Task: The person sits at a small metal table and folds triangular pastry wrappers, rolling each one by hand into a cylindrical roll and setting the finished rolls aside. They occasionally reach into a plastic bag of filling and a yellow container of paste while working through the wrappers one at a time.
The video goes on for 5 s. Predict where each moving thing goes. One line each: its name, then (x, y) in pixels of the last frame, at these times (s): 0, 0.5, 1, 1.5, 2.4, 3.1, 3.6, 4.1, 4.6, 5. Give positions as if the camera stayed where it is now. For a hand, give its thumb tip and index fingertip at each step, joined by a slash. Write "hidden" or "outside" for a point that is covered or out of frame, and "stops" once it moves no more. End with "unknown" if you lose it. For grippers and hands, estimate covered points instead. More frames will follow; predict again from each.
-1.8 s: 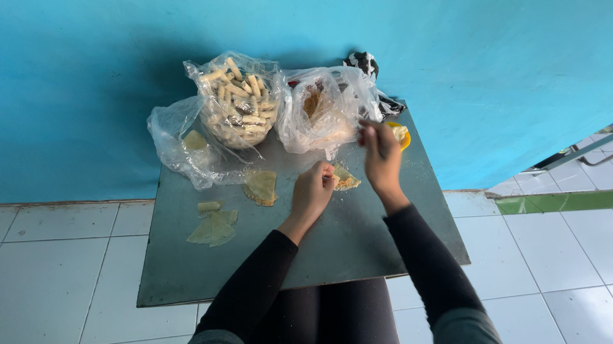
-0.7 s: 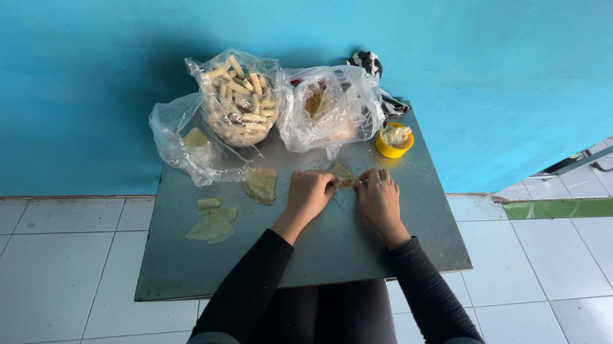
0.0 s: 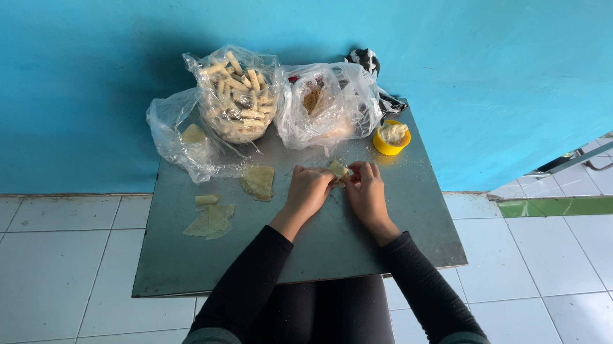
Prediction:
filled pastry wrapper roll: (339, 172) (337, 171) (337, 173) (337, 169) (332, 167) (332, 175) (332, 167) (331, 164) (280, 75) hidden
stack of triangular pastry wrappers: (258, 182) (258, 182) (258, 182) (258, 182) (258, 182) (258, 182) (258, 182) (258, 182) (265, 181) (271, 154)
left hand: (331, 183)/(334, 181) (330, 179)/(330, 178) (331, 166)/(329, 164) (330, 167)/(330, 167) (329, 165)/(323, 162) (327, 172)/(322, 170) (322, 154)/(316, 151) (263, 164)/(262, 153) (270, 175)/(258, 161) (285, 161)/(276, 148)
right hand: (349, 179)/(352, 165) (338, 187)/(338, 175) (340, 164)/(340, 162) (342, 171)/(341, 166) (337, 164)/(344, 160) (338, 175)/(343, 171) (343, 157)/(340, 151) (338, 164)/(335, 157) (300, 91)/(287, 80) (285, 129)/(291, 98)

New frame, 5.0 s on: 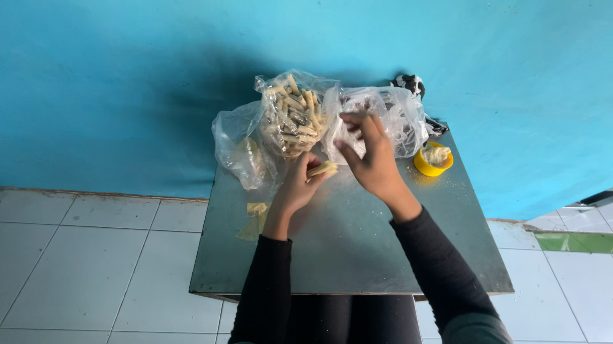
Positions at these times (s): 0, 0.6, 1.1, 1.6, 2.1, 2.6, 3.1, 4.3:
stack of triangular pastry wrappers: (324, 169) (326, 240) (403, 218) (368, 176) (368, 183) (368, 184) (360, 188) (348, 180)
left hand: (327, 176)/(319, 164) (297, 149)/(295, 145) (346, 177)/(371, 181) (323, 170)/(372, 171) (368, 195)/(370, 181) (361, 194)/(365, 179) (346, 187)/(354, 180) (328, 184)/(335, 178)
right hand: (337, 146)/(344, 118) (330, 233)/(327, 225) (416, 213)/(410, 205) (361, 197)/(367, 185) (369, 196)/(366, 189) (367, 194)/(363, 191) (383, 183)/(375, 179) (376, 205)/(374, 198)

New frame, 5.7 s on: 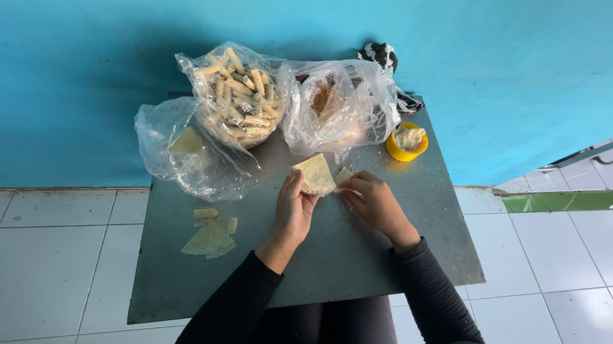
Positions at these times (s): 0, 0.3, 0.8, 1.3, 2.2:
stack of triangular pastry wrappers: (314, 176) (328, 176) (329, 179) (323, 180) (298, 170)
single triangular pastry wrapper: (343, 179) (342, 187) (339, 202) hidden hidden
left hand: (297, 171)/(308, 161) (297, 175)/(336, 172) (333, 185)/(338, 175) (331, 187)/(329, 180) (288, 172)/(288, 164)
right hand: (343, 192)/(341, 180) (329, 194)/(337, 181) (340, 187)/(338, 185) (333, 193)/(338, 182) (345, 192)/(343, 185)

